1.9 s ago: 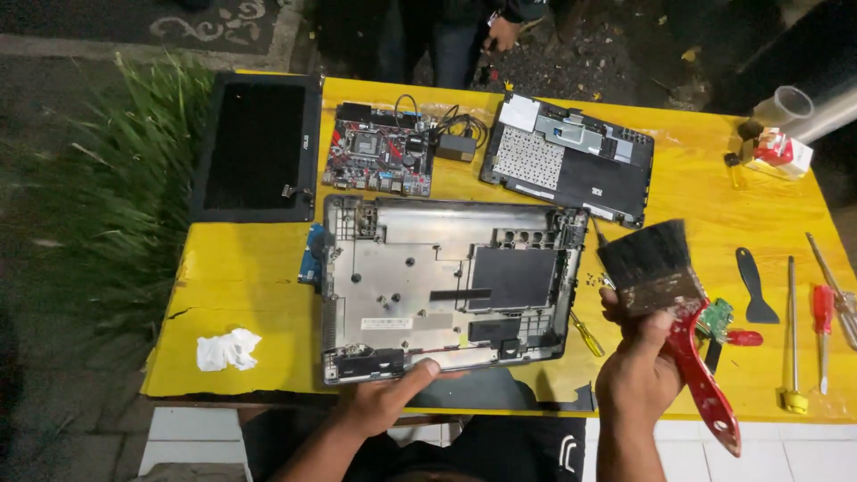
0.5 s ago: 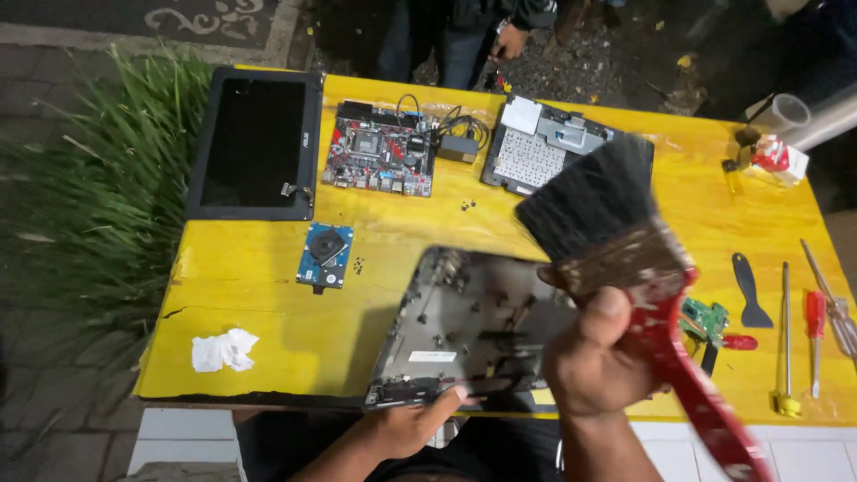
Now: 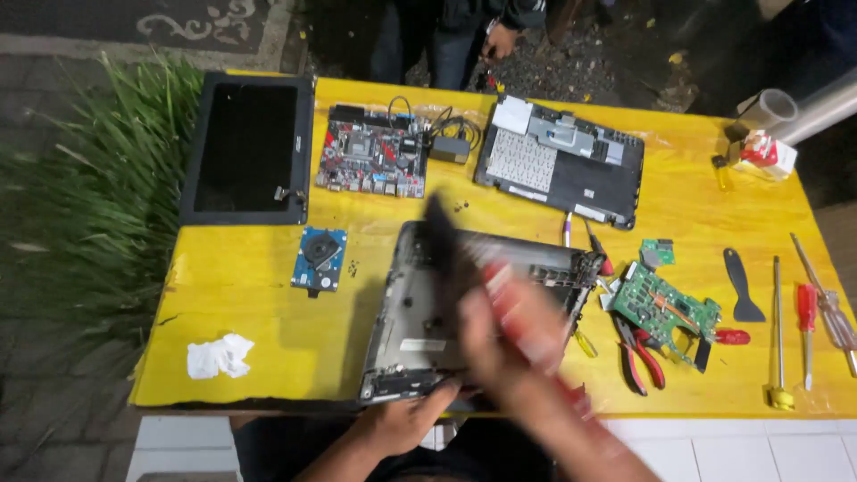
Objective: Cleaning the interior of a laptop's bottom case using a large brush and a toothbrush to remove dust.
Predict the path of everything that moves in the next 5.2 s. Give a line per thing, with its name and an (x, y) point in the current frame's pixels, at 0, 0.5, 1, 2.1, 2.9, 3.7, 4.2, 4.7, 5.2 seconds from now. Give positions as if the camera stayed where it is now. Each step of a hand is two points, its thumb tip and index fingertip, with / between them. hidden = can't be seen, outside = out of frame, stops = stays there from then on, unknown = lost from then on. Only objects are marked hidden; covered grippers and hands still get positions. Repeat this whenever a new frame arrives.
laptop bottom case: (435, 315) (412, 284) (361, 287) (380, 282) (383, 282) (399, 295) stops
large red-handled paintbrush: (489, 281) (567, 276) (657, 350) (732, 265) stops
purple and white toothbrush: (568, 230) (568, 230) (568, 230) (568, 230) (583, 255) (430, 240) (428, 226) (423, 227) (421, 230)
left hand: (459, 385)/(472, 375) (393, 352)/(391, 367) (331, 346)/(312, 377) (345, 346)/(317, 370) (354, 343)/(349, 298) (374, 347)/(374, 357) (377, 351)/(346, 379) (379, 349)/(376, 309) (382, 350)/(377, 307)
right hand: (481, 295)/(490, 328) (558, 281)/(559, 250) (641, 346)/(658, 327) (608, 258)/(617, 253) (583, 268)/(582, 259) (458, 270)/(439, 239) (471, 264)/(441, 223) (465, 269)/(437, 227) (461, 264)/(431, 227)

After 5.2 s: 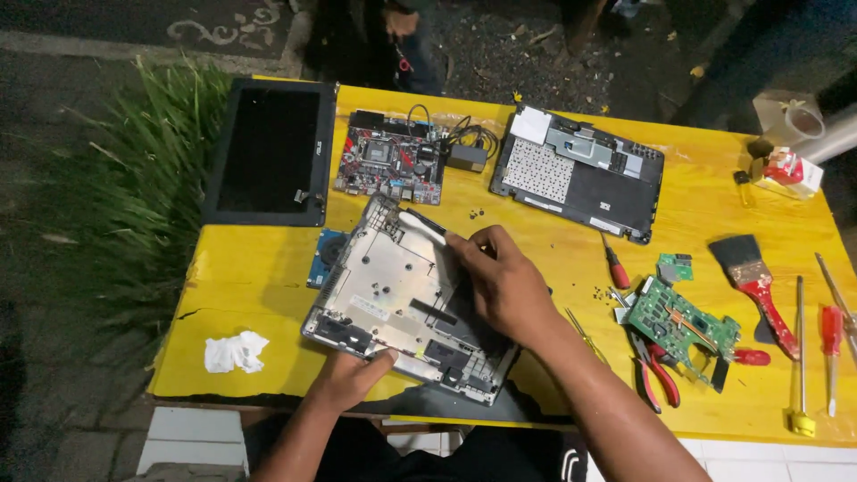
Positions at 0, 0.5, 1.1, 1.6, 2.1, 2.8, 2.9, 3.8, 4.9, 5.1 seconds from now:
laptop bottom case: (415, 300) (413, 300) (416, 301) (417, 301) (416, 303) (419, 300) (419, 300) (408, 281) stops
purple and white toothbrush: (439, 237) (452, 237) (439, 241) (440, 239) (433, 255) (418, 274) (432, 256) (554, 305) (538, 309) (538, 309)
left hand: (395, 354)/(391, 312) (393, 354)/(388, 310) (394, 357)/(389, 308) (395, 355)/(390, 310) (394, 358)/(386, 312) (394, 356)/(390, 323) (392, 355)/(386, 329) (386, 347)/(347, 373) stops
right hand: (477, 272)/(448, 235) (489, 272)/(462, 237) (472, 280)/(453, 238) (463, 275)/(451, 233) (460, 290)/(439, 251) (457, 308)/(429, 270) (478, 292)/(448, 254) (549, 326)/(547, 309) (537, 327)/(532, 311) (536, 328)/(531, 311)

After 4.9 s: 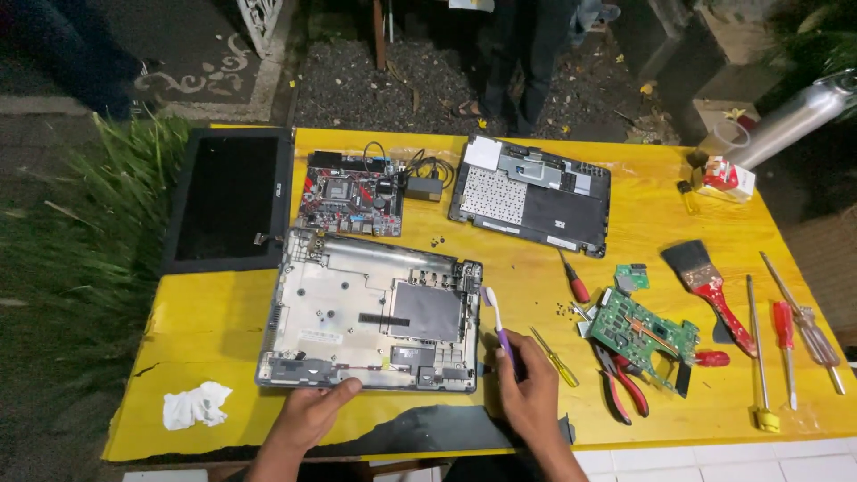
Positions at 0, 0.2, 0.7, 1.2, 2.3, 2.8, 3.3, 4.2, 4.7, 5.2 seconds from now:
laptop bottom case: (374, 313) (373, 314) (399, 329) (379, 317) (383, 311) (385, 311) (414, 313) (421, 316) (407, 313) (405, 310)
purple and white toothbrush: (501, 332) (500, 333) (515, 349) (499, 330) (504, 329) (520, 350) (545, 344) (548, 338) (542, 351) (449, 351)
left hand: (355, 386)/(313, 419) (354, 387)/(313, 420) (379, 387)/(383, 388) (368, 384)/(314, 411) (366, 384)/(332, 410) (363, 385)/(317, 415) (389, 389)/(379, 411) (332, 391)/(338, 345) (327, 391)/(329, 345) (326, 390)/(330, 345)
right hand: (501, 351)/(496, 335) (499, 351)/(495, 335) (515, 368)/(515, 353) (499, 351)/(497, 335) (503, 350)/(503, 331) (504, 355)/(495, 340) (523, 356)/(513, 353) (526, 349)/(525, 336) (523, 355)/(520, 328) (462, 391)/(458, 349)

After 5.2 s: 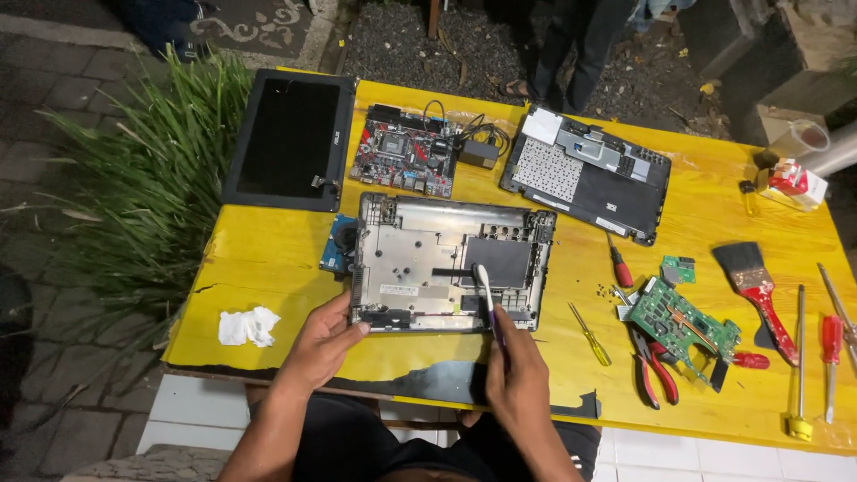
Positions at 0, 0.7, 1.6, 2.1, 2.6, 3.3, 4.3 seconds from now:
laptop bottom case: (451, 264) (448, 262) (444, 262) (448, 260) (446, 262) (456, 273) (486, 303)
purple and white toothbrush: (490, 308) (428, 322) (446, 311) (468, 310) (561, 292) (583, 292) (632, 265)
left hand: (369, 327)/(375, 286) (370, 326)/(375, 287) (369, 325)/(373, 285) (370, 326)/(373, 286) (369, 328)/(374, 287) (363, 326)/(348, 259) (396, 283)/(401, 265)
right hand: (498, 347)/(500, 307) (442, 361)/(434, 321) (458, 352)/(456, 313) (473, 344)/(472, 311) (551, 318)/(555, 309) (564, 322)/(563, 311) (611, 295)/(599, 300)

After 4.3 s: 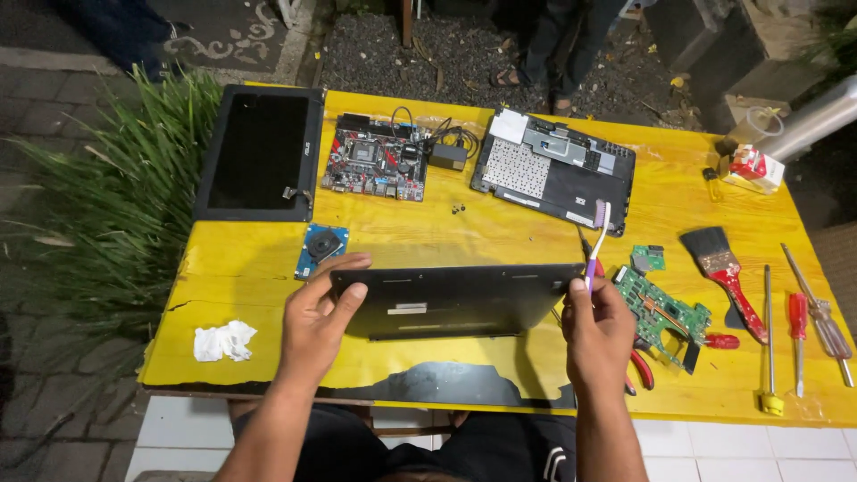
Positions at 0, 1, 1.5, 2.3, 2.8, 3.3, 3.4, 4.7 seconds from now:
laptop bottom case: (455, 300) (440, 276) (437, 268) (447, 268) stops
purple and white toothbrush: (595, 253) (444, 298) (431, 309) (392, 271) (420, 264) (446, 249) (467, 238) (513, 224)
left hand: (363, 286)/(368, 267) (350, 256)/(363, 240) (346, 255)/(361, 238) (353, 264)/(370, 255) (356, 268)/(332, 286) (359, 268)/(366, 268) (360, 270)/(367, 269) (358, 275)/(369, 261)
right hand: (577, 284)/(566, 290) (460, 356)/(453, 306) (452, 359)/(441, 313) (410, 321)/(404, 275) (439, 317)/(431, 269) (487, 308)/(455, 252) (505, 285)/(470, 246) (541, 270)/(521, 228)

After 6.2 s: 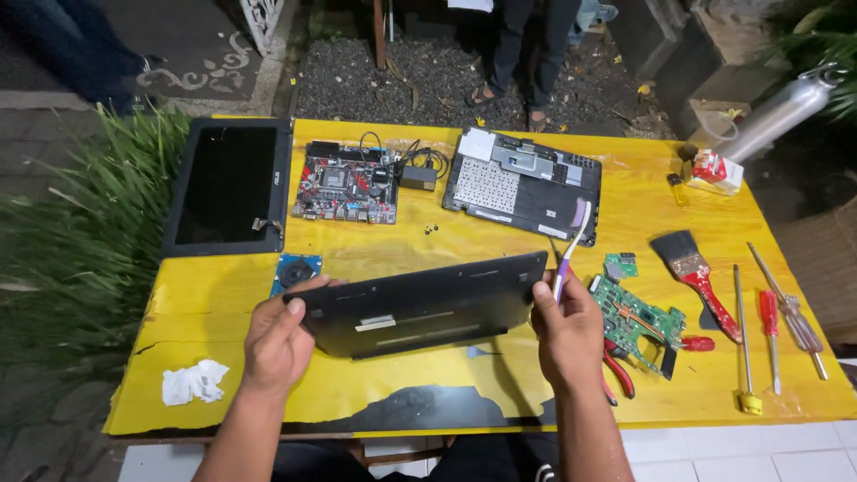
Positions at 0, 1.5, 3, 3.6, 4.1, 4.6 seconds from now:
laptop bottom case: (422, 305) (479, 271) (466, 303) (438, 313) (431, 316) (423, 333)
purple and white toothbrush: (568, 254) (454, 332) (613, 295) (630, 325) (599, 318) (562, 308)
left hand: (301, 306)/(325, 282) (395, 320)/(427, 279) (348, 379)/(425, 360) (463, 463)/(499, 435) outside/(509, 430) (486, 440)/(510, 423)
right hand: (538, 282)/(534, 279) (458, 356)/(458, 285) (579, 310)/(571, 301) (563, 329)/(557, 298) (548, 325)/(537, 294) (528, 320)/(518, 299)

